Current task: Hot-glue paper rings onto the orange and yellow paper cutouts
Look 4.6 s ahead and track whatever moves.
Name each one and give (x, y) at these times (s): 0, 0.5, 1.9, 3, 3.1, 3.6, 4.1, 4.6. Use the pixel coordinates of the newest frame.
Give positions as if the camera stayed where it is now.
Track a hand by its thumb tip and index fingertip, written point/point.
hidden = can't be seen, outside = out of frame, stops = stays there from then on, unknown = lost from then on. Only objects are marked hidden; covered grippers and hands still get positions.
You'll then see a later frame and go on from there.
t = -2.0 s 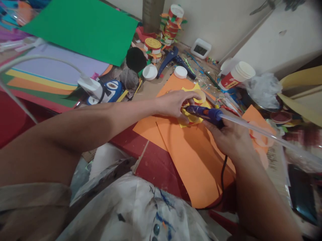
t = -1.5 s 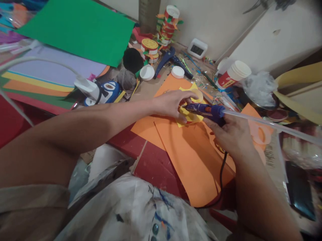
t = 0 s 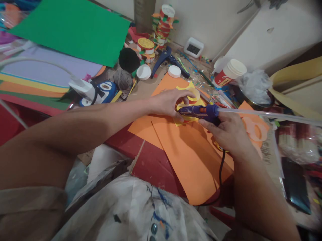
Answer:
right hand: (198, 119)/(201, 122) (197, 116)/(200, 118) (203, 120)/(205, 121) (205, 120)/(207, 119) (205, 120)/(206, 119) (205, 121)/(206, 120) (202, 120)/(205, 121) (205, 120)/(208, 117)

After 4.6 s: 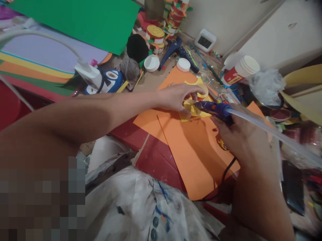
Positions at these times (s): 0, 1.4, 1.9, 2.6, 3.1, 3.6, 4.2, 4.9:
blue hot glue gun with long glue stick: (215, 110) (214, 111) (207, 110) (213, 106) (222, 104) (221, 106) (220, 104) (219, 104)
yellow paper cutout with round hole: (196, 100) (196, 100) (196, 100) (196, 100) (196, 100) (191, 100) (190, 101) (191, 109)
red and white paper ring: (191, 105) (191, 105) (191, 105) (190, 105) (191, 106) (185, 107) (195, 110) (202, 115)
red and white paper ring: (202, 92) (202, 92) (202, 92) (202, 92) (202, 92) (197, 91) (194, 88) (182, 98)
left hand: (186, 114)/(206, 96) (187, 114)/(207, 96) (187, 115)/(207, 96) (186, 115)/(206, 95) (183, 116)/(205, 92) (182, 82)/(185, 83) (179, 94)/(180, 87) (175, 108)/(159, 108)
right hand: (212, 117)/(215, 114) (211, 119)/(214, 119) (204, 117)/(206, 118) (208, 113)/(206, 108) (216, 112)/(217, 112) (218, 114)/(226, 120) (216, 111)/(220, 115) (217, 111)/(216, 109)

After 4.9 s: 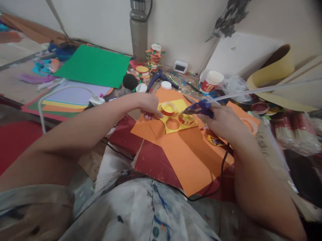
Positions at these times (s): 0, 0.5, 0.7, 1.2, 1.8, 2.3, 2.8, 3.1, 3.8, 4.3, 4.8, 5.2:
blue hot glue gun with long glue stick: (199, 108) (200, 108) (200, 107) (206, 106) (210, 105) (206, 104) (207, 103) (204, 105) stops
yellow paper cutout with round hole: (177, 116) (176, 117) (174, 119) (182, 123) (180, 123) stops
red and white paper ring: (187, 118) (187, 118) (185, 118) (188, 112) (188, 112) (184, 110) stops
red and white paper ring: (168, 108) (168, 110) (165, 112) (175, 124) (173, 123) stops
left hand: (164, 118)/(152, 119) (182, 109)/(193, 107) (177, 105)/(185, 109) (183, 115)/(199, 101) (185, 120)/(200, 103) (183, 119)/(195, 101) (182, 118)/(196, 99) (181, 117)/(195, 100) stops
right hand: (199, 113)/(199, 112) (199, 113)/(200, 113) (199, 114)/(200, 114) (205, 113)/(205, 111) (209, 113)/(213, 114) (205, 113)/(213, 115) (205, 111)/(212, 114) (203, 113)/(206, 116) (200, 113)/(201, 112) stops

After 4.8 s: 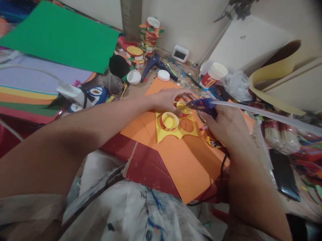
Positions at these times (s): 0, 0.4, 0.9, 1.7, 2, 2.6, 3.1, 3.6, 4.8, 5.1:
right hand: (201, 112)/(202, 109) (202, 112)/(202, 110) (201, 113)/(202, 110) (204, 113)/(208, 117) (201, 113)/(203, 113) (201, 112)/(202, 110) (201, 113)/(203, 109) (202, 115)/(206, 114) (197, 112)/(197, 107) (196, 111)/(199, 109)

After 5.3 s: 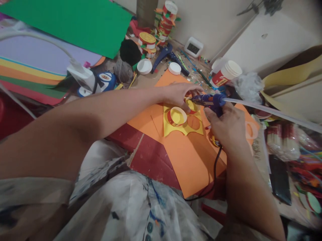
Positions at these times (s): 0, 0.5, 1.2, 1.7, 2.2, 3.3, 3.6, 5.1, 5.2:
right hand: (206, 109)/(207, 106) (204, 109)/(204, 106) (204, 109)/(205, 105) (204, 107)/(205, 104) (203, 107)/(205, 105) (207, 111)/(209, 110) (209, 112)/(211, 113) (206, 110)/(208, 108) (205, 109)/(207, 108)

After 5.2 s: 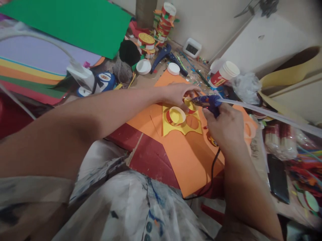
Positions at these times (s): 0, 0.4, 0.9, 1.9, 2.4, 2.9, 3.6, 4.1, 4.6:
blue hot glue gun with long glue stick: (208, 102) (204, 101) (215, 99) (218, 98) (210, 100) (207, 99) (207, 100) (210, 99) (204, 98)
yellow paper cutout with round hole: (182, 118) (182, 118) (182, 118) (175, 109) (178, 113) stops
red and white paper ring: (176, 116) (176, 116) (176, 116) (168, 102) hidden hidden hidden hidden hidden
left hand: (186, 113)/(203, 95) (186, 113)/(201, 96) (185, 112)/(202, 93) (184, 108)/(202, 85) (183, 111)/(195, 88) (185, 111)/(197, 89) (186, 112)/(197, 90) (186, 111)/(196, 88) (187, 111)/(196, 91)
right hand: (203, 109)/(205, 108) (200, 109)/(202, 105) (210, 107)/(209, 106) (213, 106)/(212, 104) (207, 106)/(205, 104) (204, 106)/(203, 105) (202, 108)/(203, 106) (207, 108)/(206, 105) (200, 106)/(201, 99)

